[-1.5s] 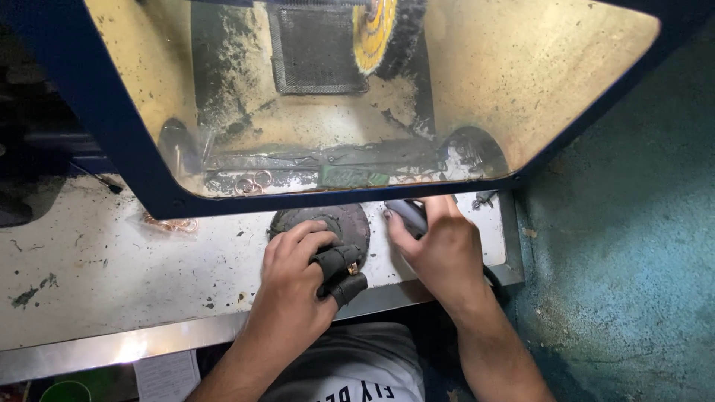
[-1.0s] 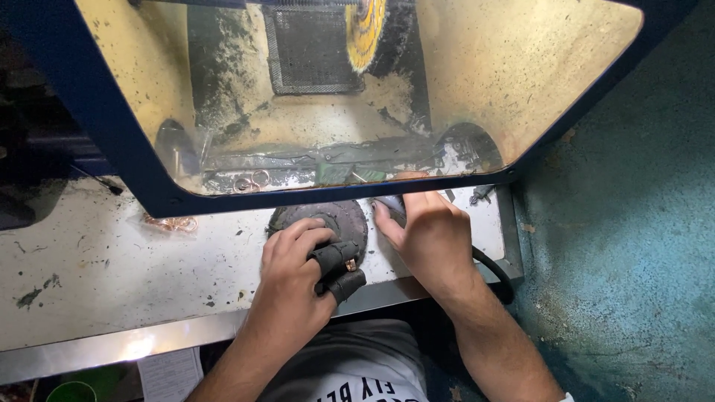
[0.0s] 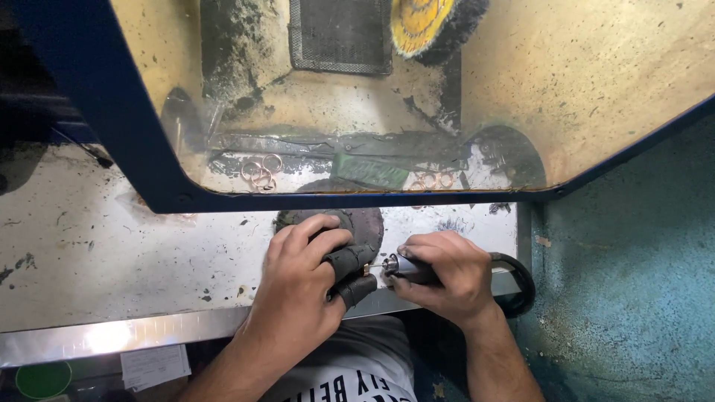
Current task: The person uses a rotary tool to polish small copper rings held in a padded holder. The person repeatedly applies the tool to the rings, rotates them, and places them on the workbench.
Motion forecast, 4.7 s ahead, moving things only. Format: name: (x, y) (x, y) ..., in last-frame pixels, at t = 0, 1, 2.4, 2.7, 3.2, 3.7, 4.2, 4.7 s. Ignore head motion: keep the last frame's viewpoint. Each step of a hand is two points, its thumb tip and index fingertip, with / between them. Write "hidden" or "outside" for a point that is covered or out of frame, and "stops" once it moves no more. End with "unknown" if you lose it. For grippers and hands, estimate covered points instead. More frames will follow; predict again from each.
left hand: (351, 286)/(341, 277) (341, 288)/(335, 286) (339, 289)/(329, 296) (346, 286)/(337, 285) (344, 287)/(336, 288) stops

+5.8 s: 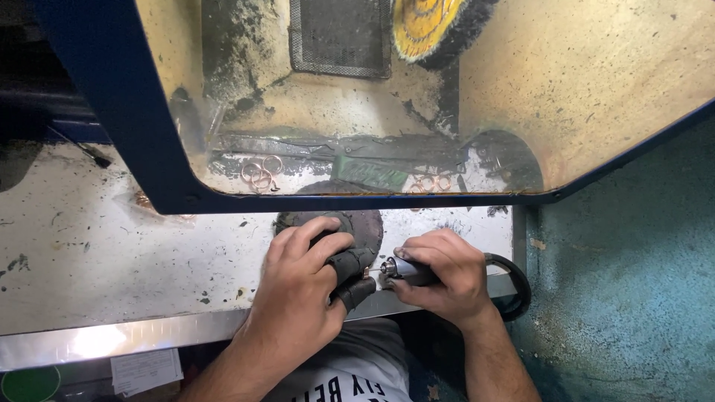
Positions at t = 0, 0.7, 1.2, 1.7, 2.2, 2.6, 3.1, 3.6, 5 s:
grey rotary tool handpiece: (410, 270) (439, 267) (451, 255) (454, 256) (451, 253) (479, 249) (473, 185) (448, 214) (415, 240)
left hand: (335, 293)/(332, 294) (357, 286)/(335, 284) (378, 289)/(339, 279) (276, 213)/(226, 216) (265, 195)/(232, 137) (279, 294)/(261, 264) (307, 306)/(301, 263) (314, 308)/(308, 267) (363, 293)/(343, 267)
right hand: (390, 280)/(403, 251) (405, 278)/(437, 249) (429, 253)/(451, 239) (434, 252)/(456, 238) (434, 253)/(455, 237) (455, 252)/(482, 236) (457, 188)/(468, 161) (428, 238)/(435, 199) (374, 274)/(404, 212)

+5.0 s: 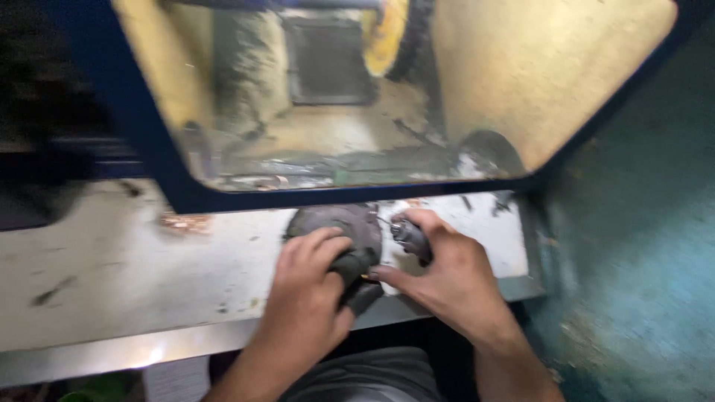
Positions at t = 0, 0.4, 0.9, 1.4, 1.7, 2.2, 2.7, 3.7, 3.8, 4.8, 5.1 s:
grey rotary tool handpiece: (413, 239) (417, 237) (420, 239) (423, 239) (435, 240) (424, 216) (428, 218) (412, 270) stops
left hand: (367, 293)/(347, 270) (375, 296)/(354, 261) (372, 295)/(353, 263) (374, 296)/(351, 272) (376, 295)/(350, 274) (378, 290)/(354, 269) (377, 293)/(351, 273) (360, 289)/(340, 287) (360, 289)/(341, 284) (342, 296)/(339, 288) (342, 297)/(340, 290)
right hand: (378, 275)/(400, 214) (378, 271)/(406, 209) (380, 271)/(409, 210) (386, 270)/(411, 211) (414, 245)/(432, 220) (408, 222)/(427, 208) (407, 229)/(433, 201) (390, 278)/(404, 250) stops

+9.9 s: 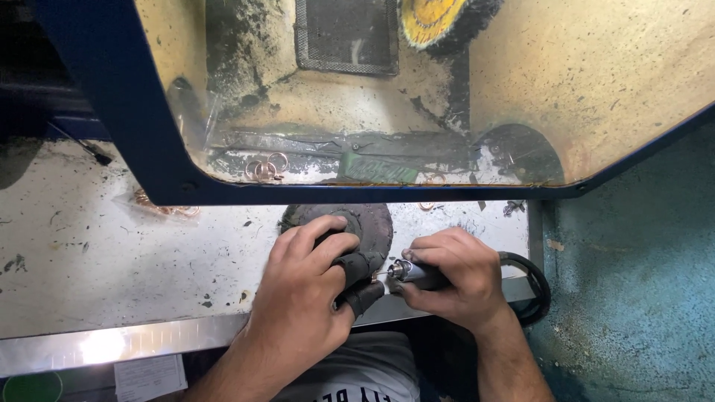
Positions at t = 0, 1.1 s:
grey rotary tool handpiece: (419, 272) (471, 259)
left hand: (343, 296)/(335, 295) (379, 295)/(340, 288)
right hand: (396, 282)/(412, 256) (441, 265)/(472, 245)

